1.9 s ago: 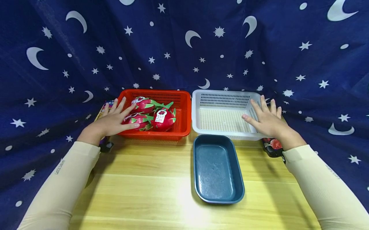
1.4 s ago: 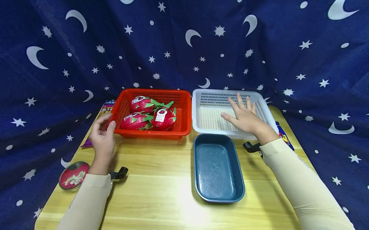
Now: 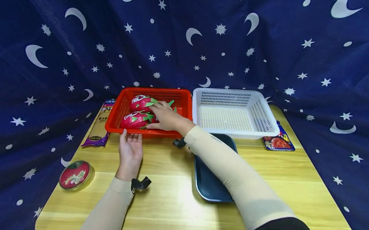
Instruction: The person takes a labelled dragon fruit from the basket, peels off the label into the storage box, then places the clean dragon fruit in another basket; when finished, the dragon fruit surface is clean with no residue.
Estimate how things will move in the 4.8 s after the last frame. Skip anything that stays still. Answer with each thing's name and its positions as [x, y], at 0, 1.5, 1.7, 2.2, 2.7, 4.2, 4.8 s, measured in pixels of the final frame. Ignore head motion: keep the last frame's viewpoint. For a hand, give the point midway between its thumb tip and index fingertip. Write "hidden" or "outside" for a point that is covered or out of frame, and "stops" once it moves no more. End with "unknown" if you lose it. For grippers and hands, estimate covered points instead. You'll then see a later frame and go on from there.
pink dragon fruit: [135, 120] [129, 121] [128, 119] [122, 115] [122, 108] [161, 163] [161, 161]
white and pink fruit label: [130, 116] [127, 116] [127, 114] [122, 108] [121, 101] [159, 156] [158, 154]
right hand: [151, 117] [137, 119] [135, 119] [129, 114] [128, 109] [168, 164] [167, 164]

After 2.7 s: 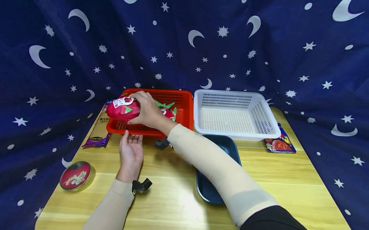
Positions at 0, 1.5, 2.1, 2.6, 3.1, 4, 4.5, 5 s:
pink dragon fruit: [124, 109] [163, 164] [162, 162] [167, 160] [169, 160] [169, 157] stops
white and pink fruit label: [123, 102] [161, 157] [160, 155] [164, 153] [163, 156] [209, 151] [211, 153] [211, 153]
left hand: [130, 131] [130, 131] [133, 131] [172, 155] [175, 160] stops
right hand: [130, 110] [170, 165] [169, 165] [173, 164] [171, 153] [219, 149] [227, 149] [220, 144]

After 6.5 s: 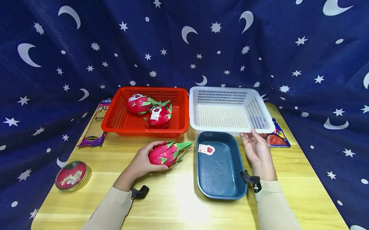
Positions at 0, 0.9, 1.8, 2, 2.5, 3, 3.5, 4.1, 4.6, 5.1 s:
pink dragon fruit: [164, 155] [170, 129] [213, 106] stops
left hand: [169, 156] [176, 130] [214, 104] [210, 101] [211, 100] [188, 101] [132, 131] stops

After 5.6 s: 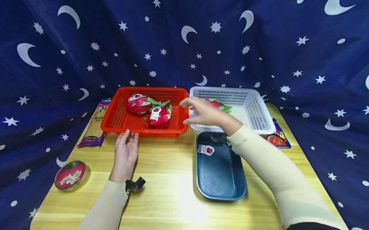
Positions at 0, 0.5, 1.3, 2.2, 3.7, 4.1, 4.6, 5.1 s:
right hand: [186, 115] [164, 115] [163, 118] [159, 114] [157, 117] [160, 115] [167, 116] [172, 112]

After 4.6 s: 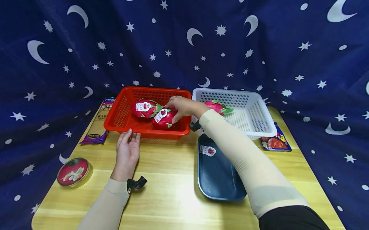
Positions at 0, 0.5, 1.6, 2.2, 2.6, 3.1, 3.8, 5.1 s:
red dragon fruit: [166, 118] [168, 118] [158, 136] [158, 162] [158, 163] [159, 160] stops
white and pink fruit label: [161, 115] [162, 117] [150, 133] [150, 161] [156, 159] [157, 155] [160, 156] [213, 166]
left hand: [130, 130] [130, 130] [130, 131] [131, 131] [133, 131] [154, 147] [165, 161] [164, 159]
right hand: [171, 116] [176, 112] [171, 130] [169, 156] [173, 157] [175, 156] [166, 155] [236, 146]

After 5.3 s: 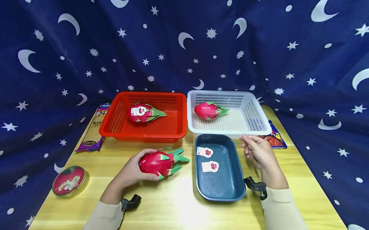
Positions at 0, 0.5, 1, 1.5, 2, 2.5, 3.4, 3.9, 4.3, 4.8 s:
red dragon fruit: [157, 164] [155, 165] [156, 156] [193, 128] [215, 116] [216, 119] [213, 122] stops
left hand: [160, 164] [156, 165] [154, 156] [196, 128] [221, 113] [223, 118] [203, 123] [155, 138] [132, 135] [130, 136]

